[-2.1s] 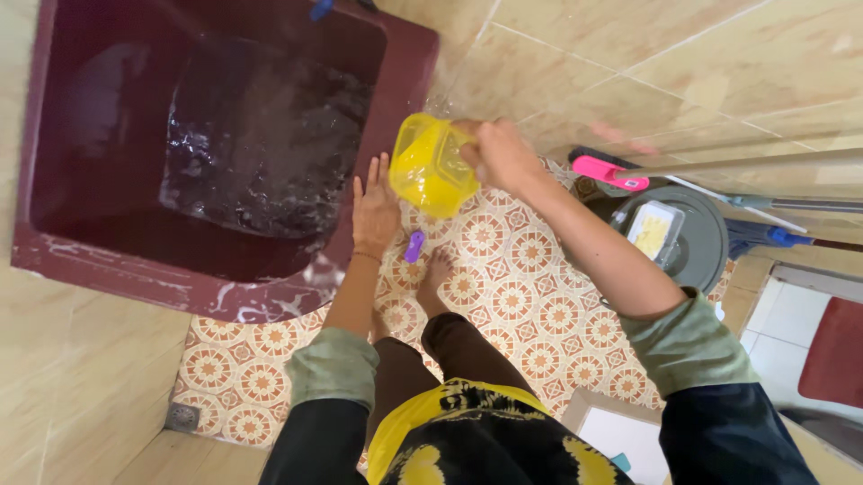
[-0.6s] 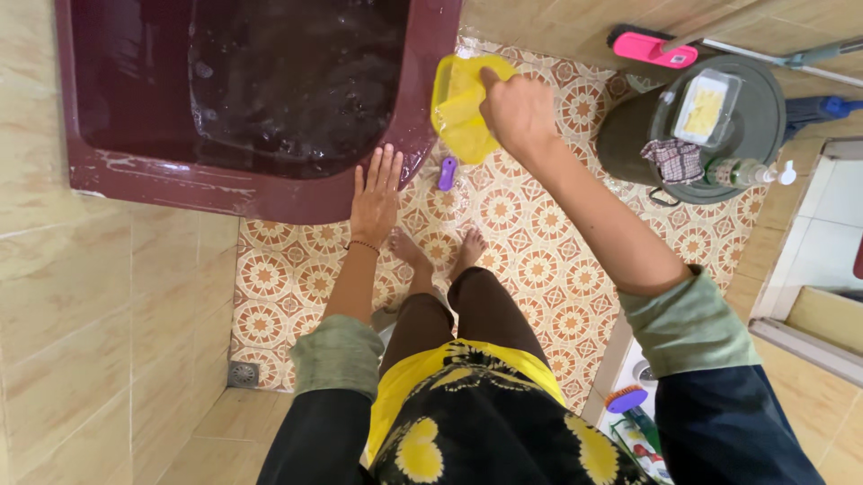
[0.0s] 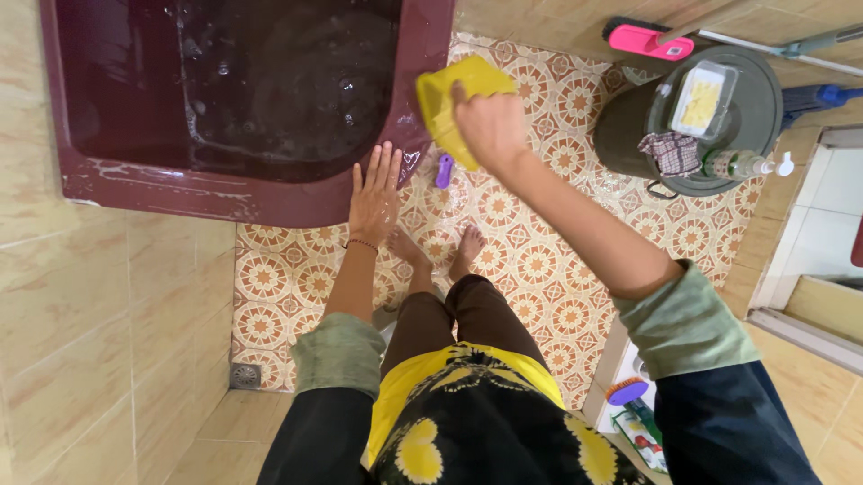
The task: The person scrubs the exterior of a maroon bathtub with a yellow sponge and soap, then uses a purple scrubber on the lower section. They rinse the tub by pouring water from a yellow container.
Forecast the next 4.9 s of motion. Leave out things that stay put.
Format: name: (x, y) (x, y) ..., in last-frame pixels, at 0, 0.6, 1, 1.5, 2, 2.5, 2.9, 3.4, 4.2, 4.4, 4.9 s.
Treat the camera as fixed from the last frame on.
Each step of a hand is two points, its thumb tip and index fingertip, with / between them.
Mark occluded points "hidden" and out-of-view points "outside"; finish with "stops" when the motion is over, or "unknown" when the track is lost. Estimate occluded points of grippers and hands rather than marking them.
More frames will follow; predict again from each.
yellow plastic water dipper: (458, 105) (425, 63) (362, 106) (358, 65) (341, 114) (319, 116) (356, 76) outside (567, 51) (572, 56) (580, 64)
left hand: (397, 193)/(396, 150) (374, 195)/(360, 184) (369, 190)/(367, 199) (377, 223)/(376, 230) (378, 213)/(377, 217) (387, 219)/(387, 224) (380, 222)/(380, 228) (385, 212)/(384, 213) (503, 91)/(478, 47) (502, 100)/(475, 54) (502, 92)/(478, 53)
right hand: (473, 113)/(465, 82) (463, 87)/(464, 86) (400, 98)/(398, 94) (391, 72)/(379, 23) (363, 110)/(369, 107) (354, 95)/(338, 98) (408, 54)/(386, 53) outside (624, 34)/(597, 25) (627, 36)/(599, 30) (634, 41)/(605, 21)

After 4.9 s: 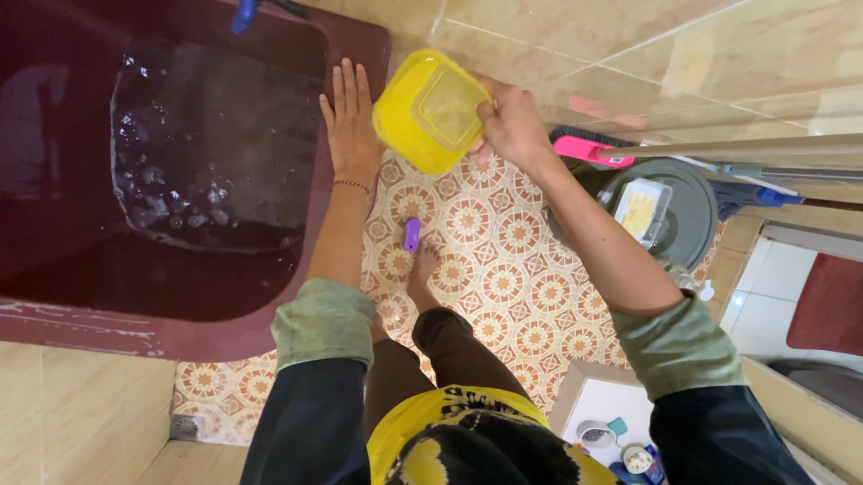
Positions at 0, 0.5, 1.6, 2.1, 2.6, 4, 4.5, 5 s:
yellow plastic water dipper: (430, 112) (434, 115) (399, 144) (388, 152) (388, 162) (279, 165) (267, 153) (199, 101)
left hand: (381, 116)/(357, 69) (376, 136)/(361, 96) (363, 172)/(361, 126) (355, 180)/(358, 137) (324, 177)/(340, 140) (253, 173)/(239, 120) (210, 154)/(176, 89) (180, 121)/(126, 64)
right hand: (484, 105)/(462, 75) (484, 111)/(464, 79) (446, 148)/(435, 112) (436, 157)/(425, 123) (429, 166)/(424, 132) (312, 145)/(315, 140) (298, 129)/(302, 129) (222, 74)/(224, 71)

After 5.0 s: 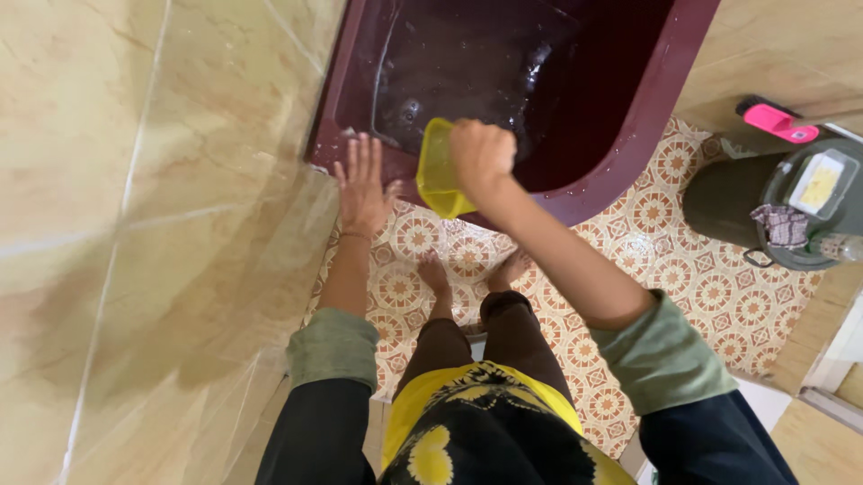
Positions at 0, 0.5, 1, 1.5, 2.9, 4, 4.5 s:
yellow plastic water dipper: (444, 168) (511, 121) (531, 157) (456, 153) (448, 37) (578, 159) (593, 182)
left hand: (400, 181)/(372, 136) (370, 154)/(318, 143) (383, 180)/(331, 169) (382, 182)/(331, 170) (381, 210)/(366, 188) (611, 46)/(659, 4) (687, 9)/outside
right hand: (469, 147)/(468, 144) (547, 108)/(546, 95) (526, 147)/(527, 151) (485, 143)/(476, 125) outside/(476, 6) (616, 190)/(615, 159) (629, 204)/(627, 174)

